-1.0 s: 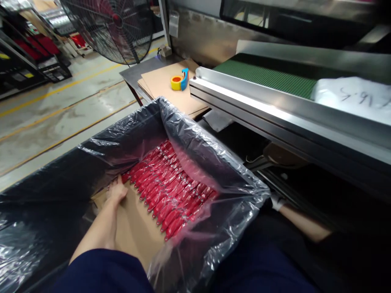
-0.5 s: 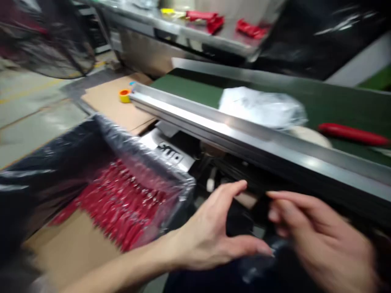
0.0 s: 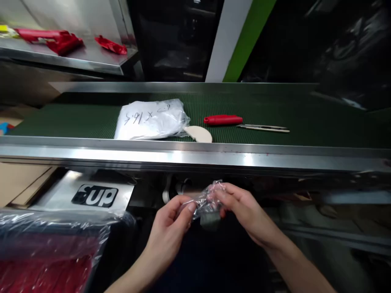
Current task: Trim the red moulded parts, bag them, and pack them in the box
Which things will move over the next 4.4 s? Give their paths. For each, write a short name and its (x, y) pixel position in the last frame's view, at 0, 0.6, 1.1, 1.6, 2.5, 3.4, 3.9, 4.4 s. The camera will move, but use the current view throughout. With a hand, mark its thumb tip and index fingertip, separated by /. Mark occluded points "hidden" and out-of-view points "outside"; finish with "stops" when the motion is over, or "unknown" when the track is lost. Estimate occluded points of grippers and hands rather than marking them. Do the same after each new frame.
red moulded plastic part: (223, 120) (223, 120) (223, 120) (227, 116) (223, 188) (214, 194) (213, 194) (235, 204)
small clear plastic bag: (206, 203) (211, 200) (190, 190) (200, 195) (202, 228) (197, 235) (199, 235) (193, 212)
left hand: (196, 202)/(197, 209) (212, 200)/(202, 202) (181, 187)/(179, 192) (179, 190)/(178, 196) (191, 213)/(187, 216) (187, 218)/(191, 221) (189, 221)/(192, 221) (185, 202)/(184, 208)
right hand: (218, 189)/(211, 190) (211, 208)/(200, 210) (226, 144)/(223, 147) (244, 111)/(243, 119) (263, 179)/(258, 200) (254, 213)/(243, 204) (253, 218)/(244, 207) (268, 238)/(264, 227)

